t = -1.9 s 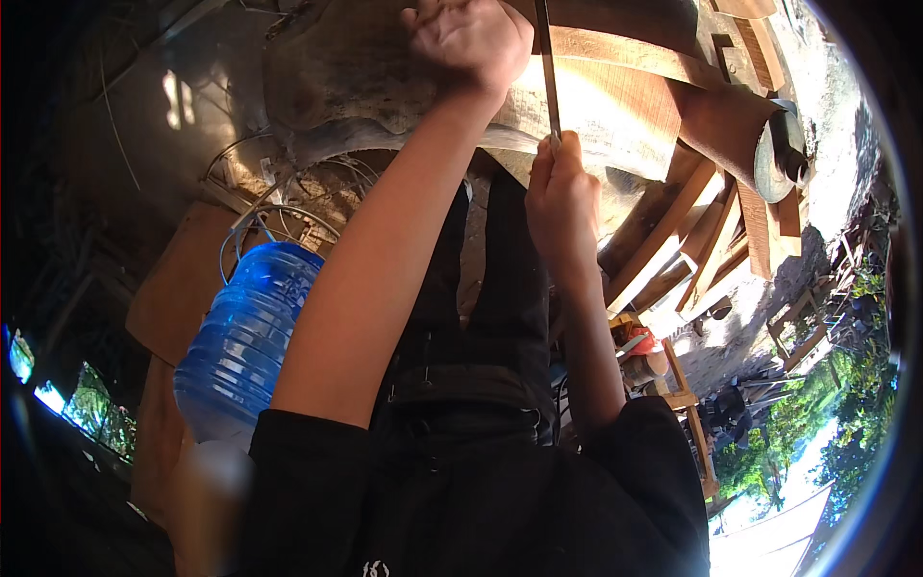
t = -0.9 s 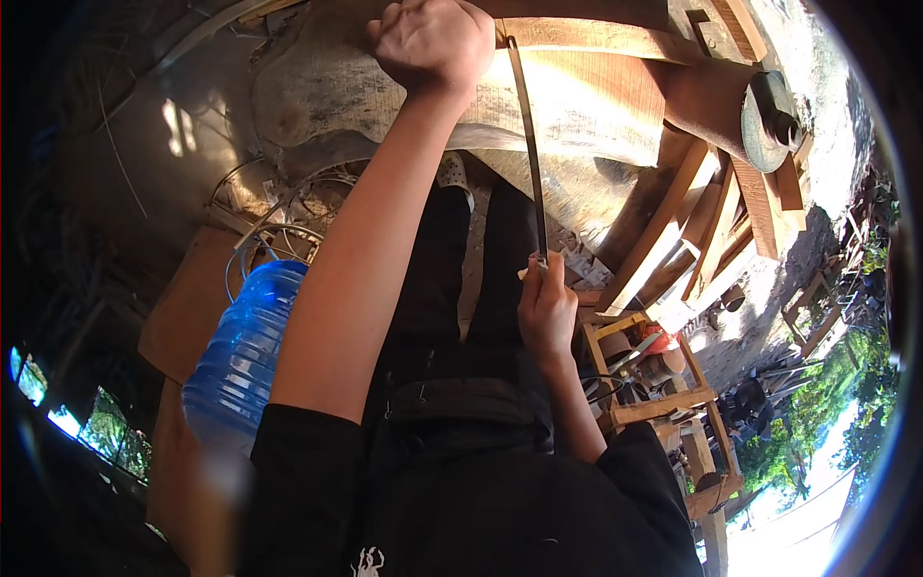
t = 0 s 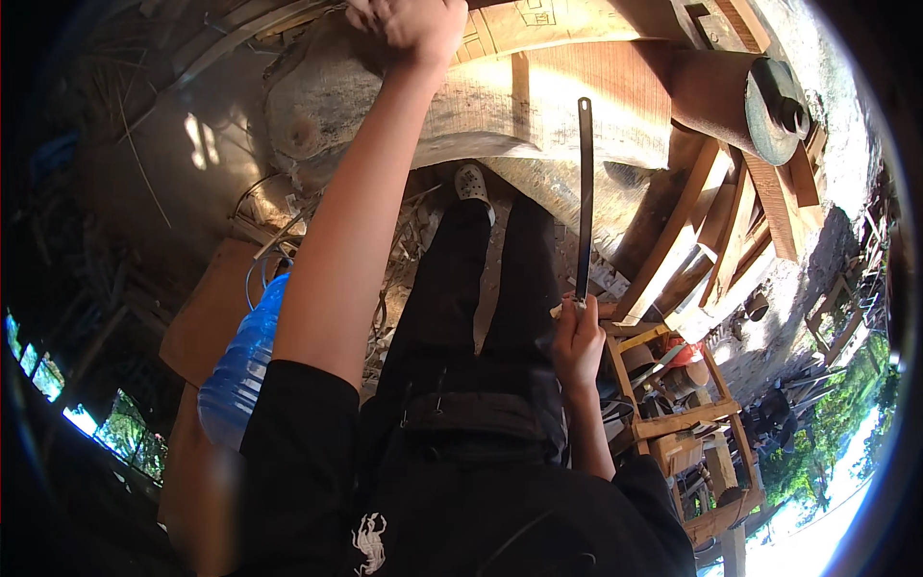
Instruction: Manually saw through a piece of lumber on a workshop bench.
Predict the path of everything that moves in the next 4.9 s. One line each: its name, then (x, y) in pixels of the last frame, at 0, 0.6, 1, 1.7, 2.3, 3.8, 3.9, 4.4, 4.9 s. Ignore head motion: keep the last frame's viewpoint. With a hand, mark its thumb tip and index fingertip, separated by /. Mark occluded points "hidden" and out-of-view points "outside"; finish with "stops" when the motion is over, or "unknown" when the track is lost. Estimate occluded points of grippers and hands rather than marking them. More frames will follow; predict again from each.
thin metal saw blade: (586, 199) (600, 190) (640, 163) (514, 92) (502, 95) (535, 115) (533, 117) (530, 114) (540, 138)
pencil-marked piece of lumber: (526, 22) (525, 27) (523, 61) (529, 63) (527, 64) (542, 65) stops
left hand: outside (466, 74)/(434, 20) (451, 105)/(441, 55) (461, 99)/(443, 58) (415, 42)/outside (467, 50)/(482, 18) (465, 49)/(481, 18) (471, 35)/(490, 11) (469, 41)/(483, 22)
right hand: (568, 305)/(570, 300) (573, 295)/(575, 293) (583, 272)/(581, 267) (523, 178)/(535, 184) (523, 196)/(532, 203) (540, 218)/(538, 220) (538, 215)/(535, 218) (538, 212)/(515, 213) (533, 234)/(519, 234)

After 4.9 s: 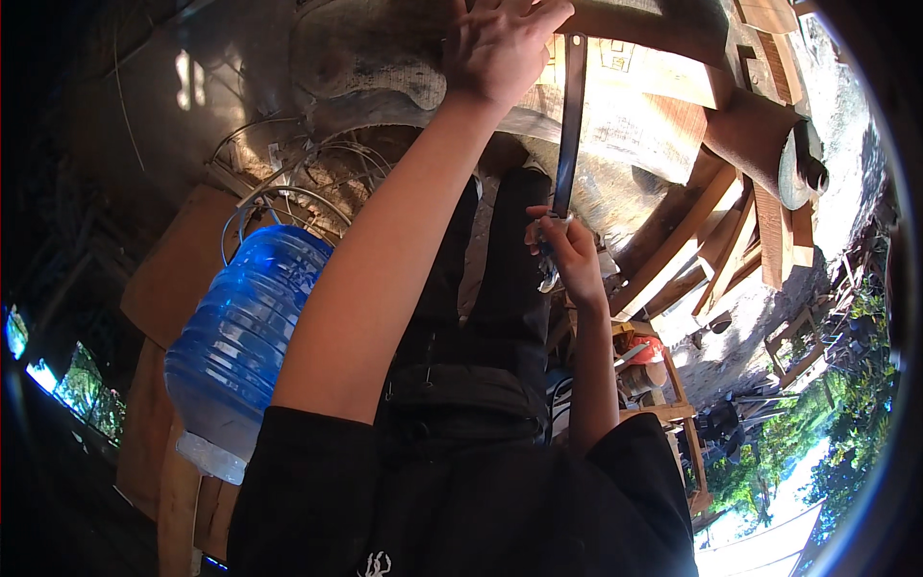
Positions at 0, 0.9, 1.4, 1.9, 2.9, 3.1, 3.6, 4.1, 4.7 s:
thin metal saw blade: (571, 127) (575, 62) (574, 55) (573, 72) (561, 128) (581, 69) (526, 38) hidden hidden
pencil-marked piece of lumber: (600, 62) (610, 61) (609, 57) (612, 66) (591, 60) (614, 63) (605, 65) (596, 56) (576, 62)
left hand: (538, 16)/(559, 3) (516, 6)/outside (520, 5)/outside (515, 10)/outside (506, 12)/outside (521, 12)/outside (500, 38)/outside (487, 26)/outside (472, 26)/outside
right hand: (548, 219)/(531, 217) (552, 140)/(551, 162) (560, 141)/(558, 173) (559, 148)/(555, 178) (555, 217)/(551, 244) (560, 154)/(557, 186) (536, 132)/(538, 154) (515, 188)/(512, 187) (522, 208)/(521, 216)

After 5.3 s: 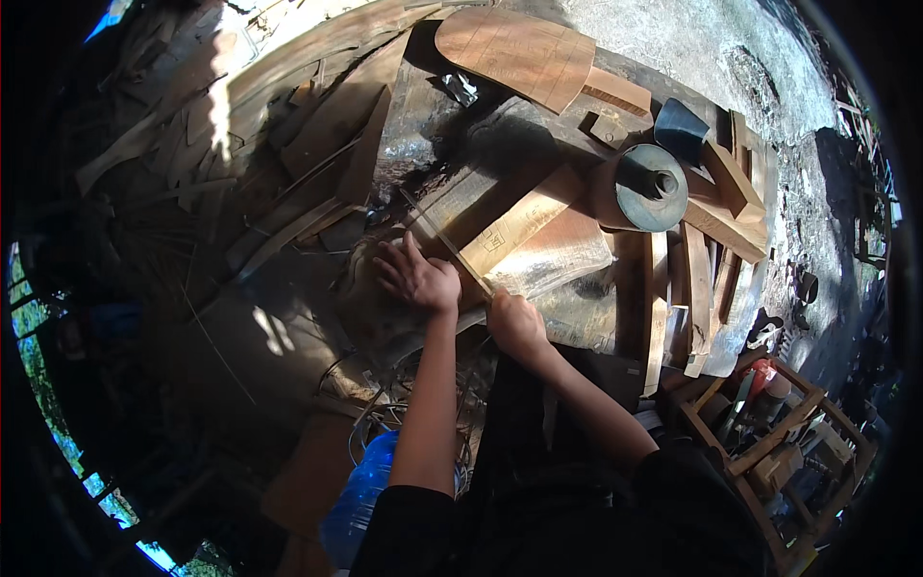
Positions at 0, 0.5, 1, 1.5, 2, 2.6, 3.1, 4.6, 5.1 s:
thin metal saw blade: (447, 242) (450, 235) (463, 241) (474, 273) (488, 284) (488, 257) (479, 225) (489, 274) (506, 287)
pencil-marked piece of lumber: (505, 234) (509, 231) (505, 236) (489, 241) (489, 243) (500, 236) (509, 233) (492, 243) (495, 241)
left hand: (430, 263)/(404, 232) (430, 260)/(409, 230) (437, 258)/(410, 224) (431, 259)/(407, 229) (431, 261)/(405, 231) (442, 244)/(406, 207) (444, 243)/(397, 209) (437, 249)/(390, 229) (432, 250)/(387, 230)
right hand: (493, 312)/(506, 317) (491, 303)/(499, 310) (500, 308)/(512, 318) (516, 332)/(529, 344) (517, 337)/(531, 350) (519, 317)/(532, 332) (506, 301)/(518, 315) (519, 329)/(533, 346) (528, 344)/(541, 359)

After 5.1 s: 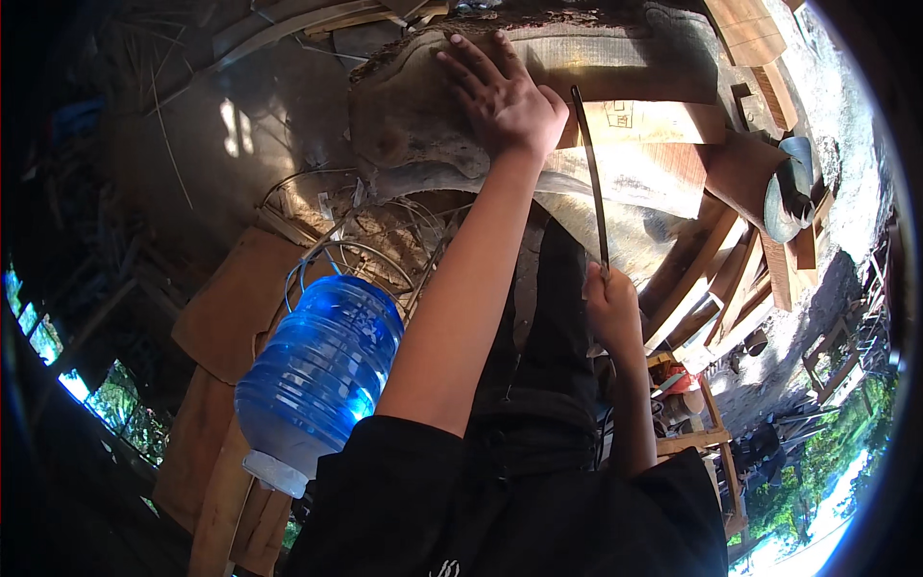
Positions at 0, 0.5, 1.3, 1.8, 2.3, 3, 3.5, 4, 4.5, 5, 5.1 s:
thin metal saw blade: (594, 173) (589, 124) (593, 162) (596, 120) (598, 130) (731, 306) (716, 274) (741, 301) hidden hidden hidden
pencil-marked piece of lumber: (620, 121) (624, 118) (627, 119) (636, 117) (637, 115) (627, 120) (626, 126) (626, 126) (641, 113) (685, 121) (651, 128)
left hand: (534, 83)/(489, 30) (542, 80)/(504, 27) (544, 81)/(508, 25) (539, 73)/(507, 21) (536, 73)/(503, 22) (485, 111)/(457, 72) (418, 267)/(411, 244) (475, 201)/(459, 170) (515, 117)/(506, 83) (562, 120)/(549, 135) (553, 114)/(548, 132)
right hand: (589, 248)/(588, 270) (592, 205)/(590, 231) (582, 233)/(581, 254) (584, 197)/(584, 223) (583, 206)/(584, 230) (687, 375)/(677, 381) (695, 328)/(694, 329) (711, 345)/(704, 346) (691, 362)/(686, 363) (706, 334)/(694, 342) (706, 336)/(693, 345)

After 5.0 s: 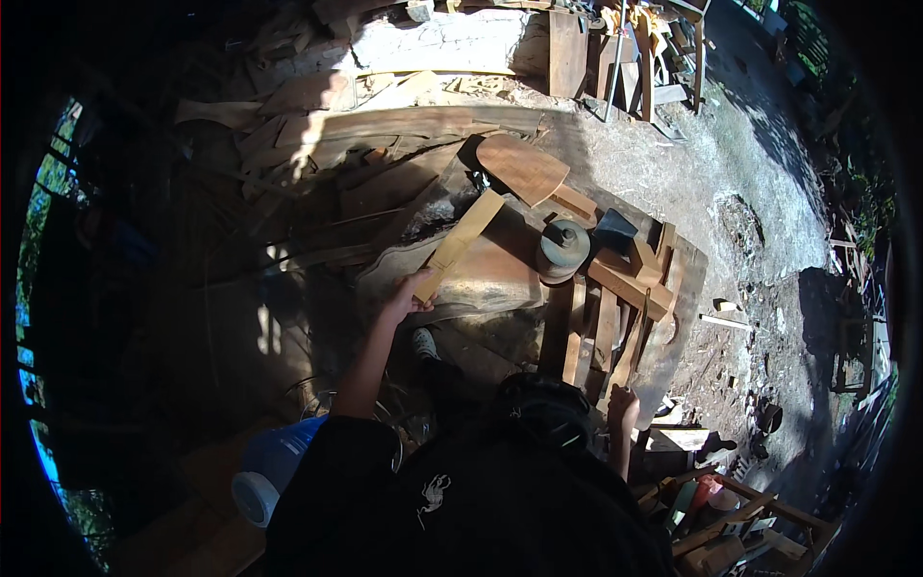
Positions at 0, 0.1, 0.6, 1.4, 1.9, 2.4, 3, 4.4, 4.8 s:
thin metal saw blade: hidden hidden hidden hidden hidden (644, 366) (538, 326) (497, 280) (495, 282)
pencil-marked piece of lumber: (459, 242) (453, 253) (457, 258) (424, 258) (420, 258) (431, 252) (445, 273) (448, 281) (448, 283)
left hand: (431, 270)/(435, 284) (429, 271)/(435, 284) (434, 277)/(446, 290) (422, 291)/(431, 299) (458, 287)/(445, 288) (455, 313)/(452, 303) (458, 287)/(453, 264) (466, 279)/(458, 276) (465, 262)/(458, 270)
right hand: (618, 386)/(615, 401) (619, 388)/(615, 402) (617, 393)/(615, 404) (611, 392)/(612, 402) (611, 388)/(608, 403) (616, 410)/(611, 416) (542, 384)/(542, 382) (502, 328)/(506, 334) (498, 327)/(503, 333)

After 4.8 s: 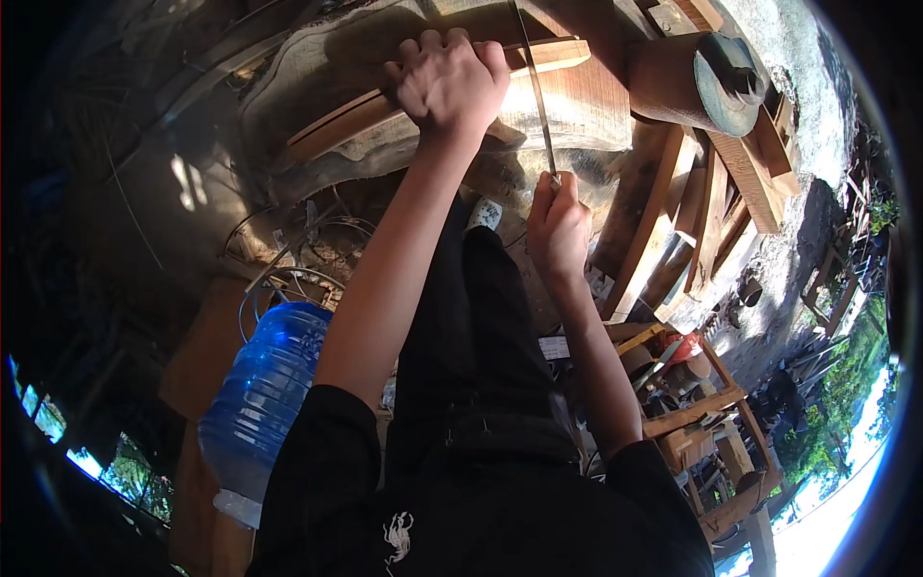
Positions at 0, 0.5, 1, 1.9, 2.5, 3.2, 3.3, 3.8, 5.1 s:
thin metal saw blade: (537, 87) (529, 85) (522, 46) (532, 70) (525, 63) (531, 46) (527, 61) (523, 97) (535, 116)
right hand: (541, 179)/(549, 189) (534, 178)/(542, 187) (530, 129)/(536, 144) (533, 143)/(541, 158) (526, 134)/(534, 151) (528, 117)/(536, 128) (528, 137)/(534, 151) (530, 168)/(534, 184) (536, 187)/(538, 211)

